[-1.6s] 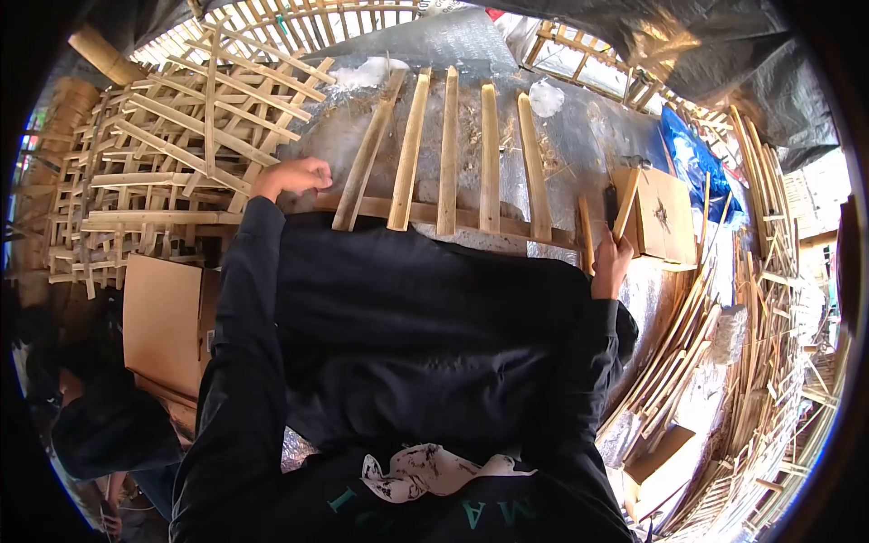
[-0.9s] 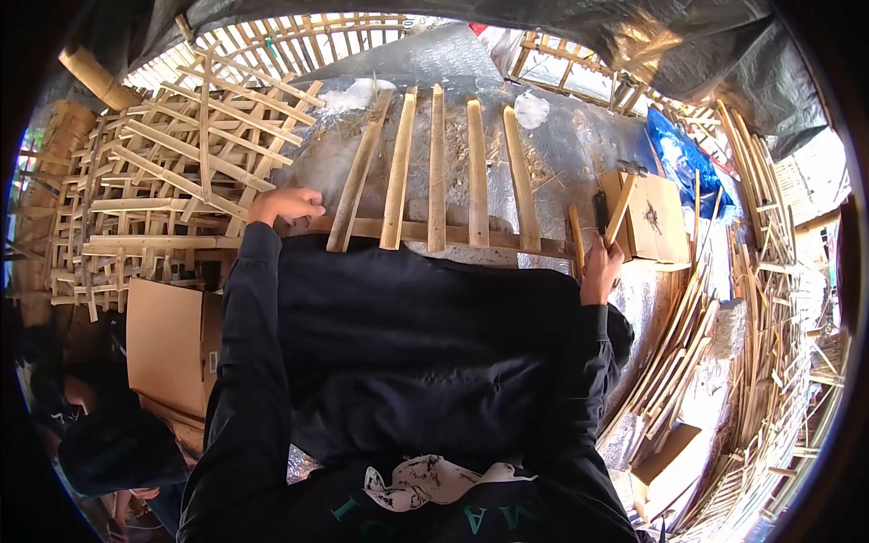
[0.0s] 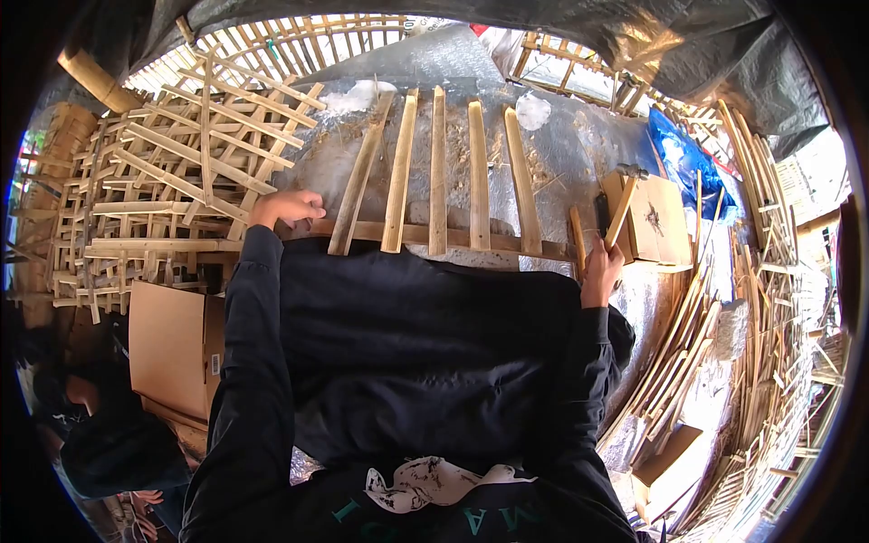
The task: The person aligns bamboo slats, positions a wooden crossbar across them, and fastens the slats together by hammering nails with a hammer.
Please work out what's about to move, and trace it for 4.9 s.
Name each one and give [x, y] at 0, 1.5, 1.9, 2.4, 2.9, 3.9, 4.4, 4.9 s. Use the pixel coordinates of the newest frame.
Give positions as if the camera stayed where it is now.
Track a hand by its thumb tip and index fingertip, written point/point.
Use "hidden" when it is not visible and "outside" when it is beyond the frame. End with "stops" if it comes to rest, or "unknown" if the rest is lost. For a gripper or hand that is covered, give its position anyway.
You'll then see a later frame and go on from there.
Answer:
bamboo frame of five slats on a crossbar: [437, 183] [432, 176] [433, 142] [461, 99] [426, 115] [437, 99] [433, 95] [422, 92]
wooden-handled hammer: [621, 212] [627, 212] [634, 219] [616, 214] [526, 173] [507, 157] [514, 141] [513, 137]
left hand: [324, 214]/[316, 215] [452, 250]/[458, 221] [407, 167]/[424, 153] [431, 32]/[478, 39] outside outside outside outside
right hand: [596, 235]/[592, 247] [607, 234]/[602, 246] [611, 235]/[613, 251] [601, 235]/[597, 245] [546, 202]/[548, 209] [538, 191]/[544, 194] [547, 187]/[548, 186] [539, 184]/[541, 190]

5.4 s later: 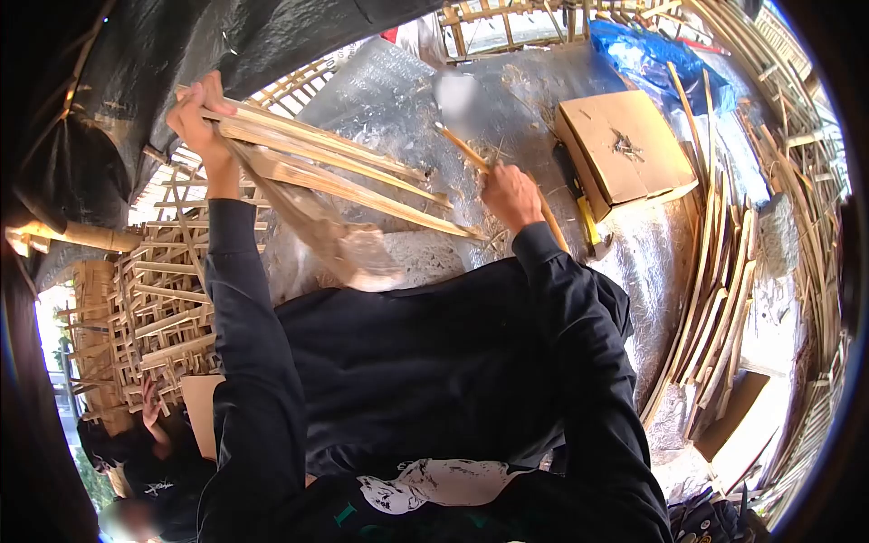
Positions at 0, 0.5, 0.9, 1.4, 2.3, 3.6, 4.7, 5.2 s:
bamboo frame of five slats on a crossbar: [315, 157] [292, 238] [328, 308] [325, 235] [368, 217] [387, 213] stops
wooden-handled hammer: [468, 152] [490, 180] [501, 187] stops
left hand: [194, 93]/[209, 106] [182, 242]/[213, 241] [259, 387]/[276, 374] [294, 323]/[299, 316] [319, 251]/[306, 254] [329, 250]/[317, 254] stops
right hand: [492, 181]/[496, 180] [509, 187]/[518, 175] [465, 250]/[469, 255] [434, 163]/[434, 158] [453, 213]/[470, 199] [477, 222]/[497, 212] stops

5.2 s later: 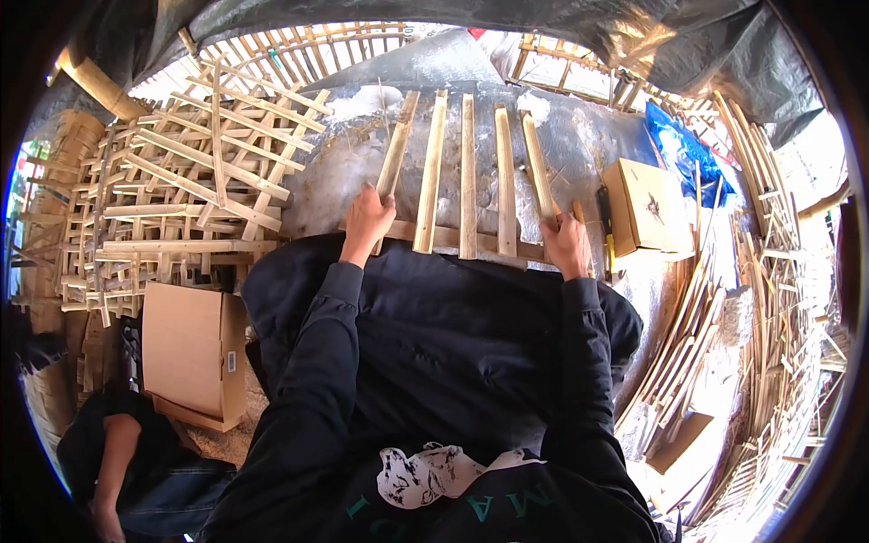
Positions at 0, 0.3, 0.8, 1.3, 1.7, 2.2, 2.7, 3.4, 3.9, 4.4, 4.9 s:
bamboo frame of five slats on a crossbar: [468, 183] [468, 184] [468, 184] [468, 184] [468, 184] [467, 184] [469, 182] [456, 175] [452, 175] [463, 181] [468, 182]
single flat bamboo slat: hidden hidden hidden hidden hidden hidden hidden hidden [695, 367] [690, 382] [727, 296]
left hand: [390, 196]/[372, 196] [391, 195]/[372, 195] [392, 195]/[372, 186] [391, 194]/[371, 187] [392, 195]/[372, 187] [390, 195]/[372, 184] [388, 196]/[372, 185] [377, 192]/[364, 187] [375, 190]/[360, 183] [388, 198]/[370, 187] [386, 189]/[372, 181]
right hand: [542, 222]/[558, 220] [543, 222]/[560, 219] [542, 220]/[558, 204] [543, 219]/[557, 205] [540, 221]/[558, 205] [541, 223]/[559, 207] [540, 224]/[560, 204] [598, 234]/[607, 227] [678, 378]/[691, 381] [680, 381]/[682, 386] [700, 344]/[706, 343]

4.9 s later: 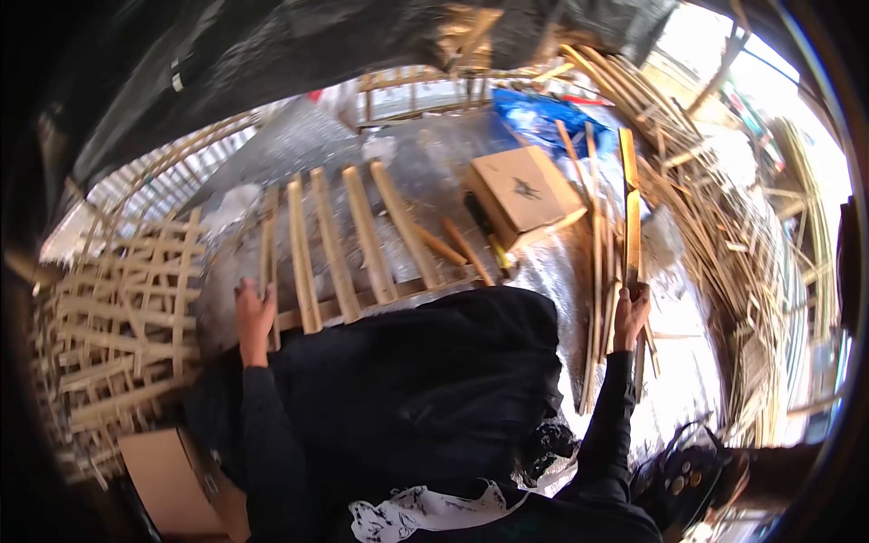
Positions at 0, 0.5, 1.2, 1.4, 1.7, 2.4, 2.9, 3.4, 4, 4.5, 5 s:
bamboo frame of five slats on a crossbar: [333, 251] [329, 252] [329, 252] [329, 252] [329, 252] [328, 253] [337, 250] [360, 232] [332, 254] [329, 240] [322, 207]
single flat bamboo slat: [631, 231] [319, 211] [275, 294] [279, 295] [273, 294] [218, 282] [219, 280] [214, 275] [210, 277] [185, 284] [186, 286]
left hand: [268, 288]/[254, 285] [272, 277]/[261, 268] [237, 272]/[252, 255] [235, 273]/[252, 256] [215, 277]/[237, 260] [161, 314]/[172, 305] [168, 308]/[173, 305] [164, 307]/[168, 307] [155, 308]/[158, 307] [139, 322]/[141, 323] [140, 319]/[141, 320]
right hand: [625, 288]/[632, 284] [383, 257]/[396, 241] [373, 246]/[374, 252] [379, 272]/[369, 263] [383, 259]/[373, 250] [347, 312]/[349, 284] [330, 268]/[346, 245] [355, 245]/[369, 237] [359, 274]/[365, 256] [372, 222]/[359, 213] [327, 178]/[346, 178]

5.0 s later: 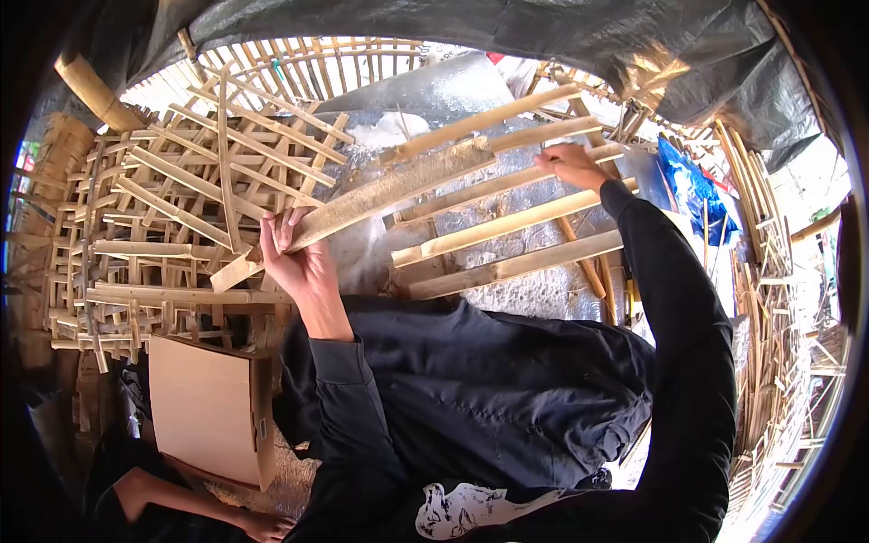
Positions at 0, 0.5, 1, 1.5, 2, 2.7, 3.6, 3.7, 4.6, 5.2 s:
bamboo frame of five slats on a crossbar: [509, 183] [529, 203] [514, 228] [515, 210] stops
single flat bamboo slat: [353, 206] [355, 219] [372, 215] [382, 221] [432, 242] [411, 242] [420, 238] [420, 238] [407, 237] [409, 241]
cardboard box with nails on top: [683, 233] [683, 233] [683, 233] [683, 233] [683, 233] [673, 261] [637, 203] [631, 196] [627, 190] [627, 190]
left hand: [261, 219]/[263, 222] [244, 223]/[248, 228] [271, 206]/[275, 207] [292, 206]/[301, 206] [361, 207]/[369, 215] [354, 207]/[366, 209] [368, 197]/[378, 202] [367, 198]/[377, 202] [356, 202]/[366, 206] [359, 203]/[367, 206]
right hand: [534, 161]/[546, 168] [531, 159]/[540, 158] [507, 181]/[513, 181] [608, 271]/[608, 265] [594, 324]/[596, 317] [681, 278]/[685, 288] [641, 220]/[643, 225] [633, 212]/[641, 226] [661, 312]/[681, 304] [698, 368]/[704, 380]

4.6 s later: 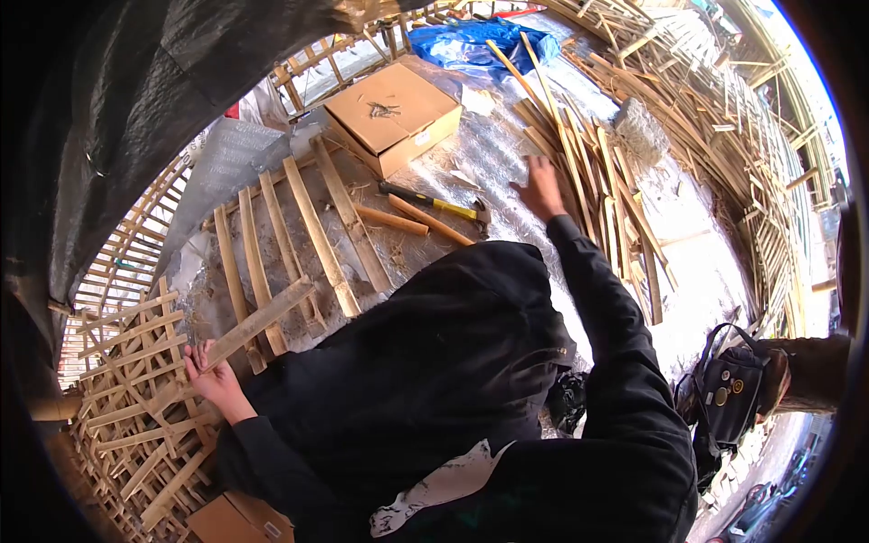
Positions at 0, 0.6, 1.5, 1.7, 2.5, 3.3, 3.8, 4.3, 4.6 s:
bamboo frame of five slats on a crossbar: [285, 244] [285, 244] [285, 244] [285, 244] [285, 244] [283, 244] [269, 249] [264, 244] [270, 238]
single flat bamboo slat: [231, 342] [235, 343] [236, 338] [235, 340] [232, 350] [315, 257] [326, 361] [347, 327] [335, 312]
bundle of loose bamboo strips: [600, 197] [600, 205] [523, 182] [511, 175] [456, 225] stops
left hand: [184, 354]/[188, 352] [185, 353]/[189, 351] [185, 352]/[189, 350] [184, 351]/[188, 351] [197, 346]/[203, 344] [250, 314]/[260, 325] [230, 313]/[243, 291] [210, 308]/[227, 292] [217, 302]/[230, 287]
right hand: [511, 184]/[526, 158] [616, 189]/[636, 191] [534, 183]/[550, 185] [524, 183]/[535, 183] [285, 308]/[273, 276] [389, 249]/[392, 236] [378, 325]/[368, 302] [409, 307]/[400, 283] [380, 297]/[386, 267]

